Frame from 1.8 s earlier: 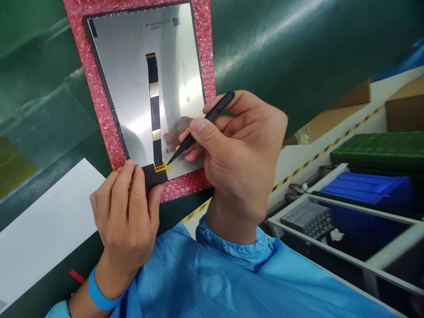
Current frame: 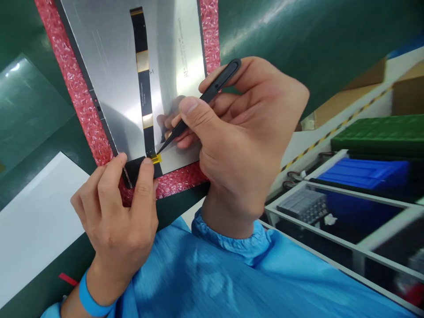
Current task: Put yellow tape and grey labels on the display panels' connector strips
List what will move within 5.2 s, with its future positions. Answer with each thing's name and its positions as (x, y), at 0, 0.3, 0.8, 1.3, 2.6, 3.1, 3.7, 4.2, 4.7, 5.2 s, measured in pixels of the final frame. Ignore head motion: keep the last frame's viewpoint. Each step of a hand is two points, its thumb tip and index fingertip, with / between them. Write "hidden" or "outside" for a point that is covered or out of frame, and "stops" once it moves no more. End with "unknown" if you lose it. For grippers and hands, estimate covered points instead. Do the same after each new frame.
black tweezers: (199, 106) (211, 105) (211, 106) (208, 122) outside outside outside outside outside (190, 114)
small grey label: hidden hidden hidden hidden outside outside outside outside outside (156, 161)
left hand: (150, 186)/(151, 162) (148, 186)/(152, 162) (141, 186)/(151, 161) (51, 271)/(29, 263) (43, 291)/(3, 286) (46, 287)/(2, 286) (34, 284)/outside (31, 287)/outside outside (139, 192)/(130, 169)
right hand: (174, 90)/(203, 98) (192, 91)/(216, 96) (199, 87)/(223, 93) (189, 103)/(210, 109) outside outside outside outside unknown

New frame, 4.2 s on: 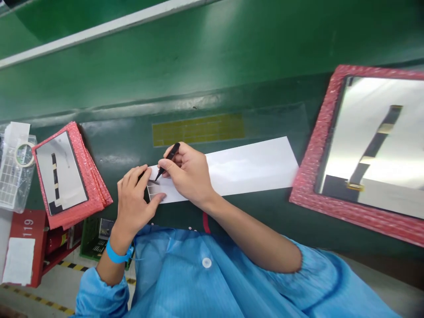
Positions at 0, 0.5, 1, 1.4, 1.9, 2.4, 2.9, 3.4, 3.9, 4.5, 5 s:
black tweezers: (167, 163) (350, 126) outside outside outside outside outside outside outside outside outside
small grey label: (154, 184) (275, 155) (405, 169) (408, 165) (412, 163) (417, 162) (420, 161) (414, 162) (421, 160) (390, 164) (381, 160)
left hand: (160, 192)/(152, 169) (159, 179)/(149, 159) (346, 183)/(360, 160) (337, 186)/(355, 163) (337, 188)/(359, 163) (339, 189)/(360, 163) (343, 189)/(363, 164) (337, 190)/(381, 170) (339, 190)/(375, 168) (334, 189)/(368, 167) unknown
right hand: (159, 160)/(165, 161) (351, 111)/(346, 122) outside outside outside outside outside outside outside outside outside

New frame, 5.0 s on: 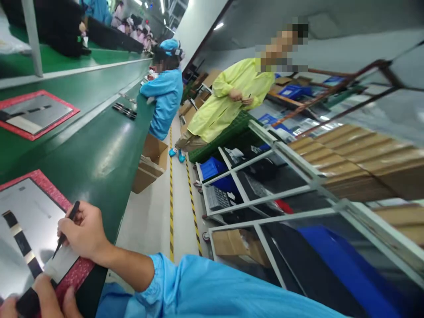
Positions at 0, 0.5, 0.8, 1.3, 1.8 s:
black tweezers: (66, 230) (60, 238) (73, 242) (78, 239) (94, 244)
right hand: (55, 226)/(61, 222) (62, 227)/(69, 224) (70, 235)/(77, 230) (73, 234)/(78, 233) (85, 237)/(92, 234)

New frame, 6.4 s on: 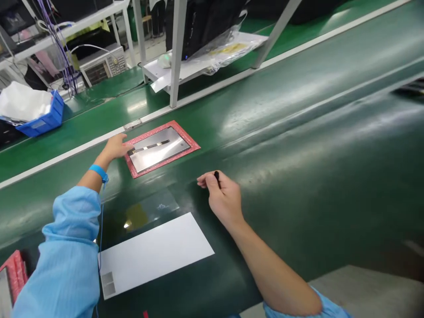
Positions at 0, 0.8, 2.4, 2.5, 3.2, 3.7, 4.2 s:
black tweezers: (216, 178) (215, 174) hidden hidden (258, 230) outside (131, 279)
display panel on pink bubble wrap: (159, 148) (149, 145) (235, 241) (222, 235) (189, 227) (191, 231) (191, 231)
left hand: (130, 145)/(126, 140) (140, 155)/(136, 147) (210, 266)/(205, 278) (204, 268)/(208, 275) (171, 281)/(172, 273) outside (125, 305)/(124, 289)

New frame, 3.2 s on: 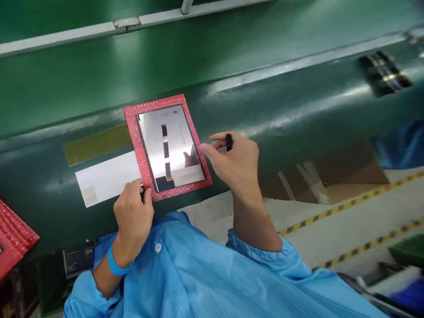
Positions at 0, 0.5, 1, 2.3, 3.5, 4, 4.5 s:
black tweezers: (229, 142) (172, 208) (112, 182) (105, 174) (128, 163) (129, 161) (115, 123)
small grey label: (89, 192) (89, 192) (89, 192) (89, 192) (116, 188) stops
left hand: (146, 190)/(146, 185) (159, 221)/(163, 227) (103, 207)/(101, 197) (106, 203)/(96, 184) (95, 198)/(102, 189) (106, 201)/(116, 189) (100, 163)/(102, 151)
right hand: (198, 150)/(204, 148) (173, 198)/(165, 209) (99, 191)/(109, 186) (99, 182)/(101, 179) (122, 169)/(125, 167) (123, 166)/(126, 165) (103, 129)/(114, 125)

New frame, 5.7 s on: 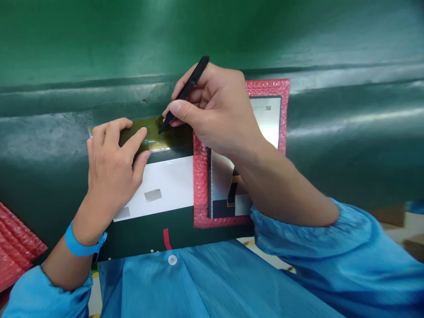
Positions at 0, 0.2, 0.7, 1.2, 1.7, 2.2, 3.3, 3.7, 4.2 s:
black tweezers: (184, 95) (184, 94) (179, 94) (188, 98) (367, 157) (352, 168) (330, 162) (338, 163) (352, 161)
small yellow tape piece: (154, 135) (154, 135) (154, 135) (155, 139) (270, 188) (276, 193) (252, 189) (252, 188) (238, 188)
left hand: (143, 152)/(146, 133) (143, 151)/(145, 132) (143, 151)/(146, 132) (143, 151)/(143, 131) (165, 150)/(169, 125) (238, 211)/(259, 197) (241, 213)/(266, 196) (241, 211)/(263, 191) (256, 215)/(273, 190)
right hand: (152, 109)/(178, 101) (153, 109)/(176, 102) (155, 110)/(171, 105) (164, 104)/(180, 105) (350, 158)/(338, 149) (330, 170)/(330, 167) (291, 166)/(323, 170) (293, 164)/(323, 171) (319, 160)/(332, 167)

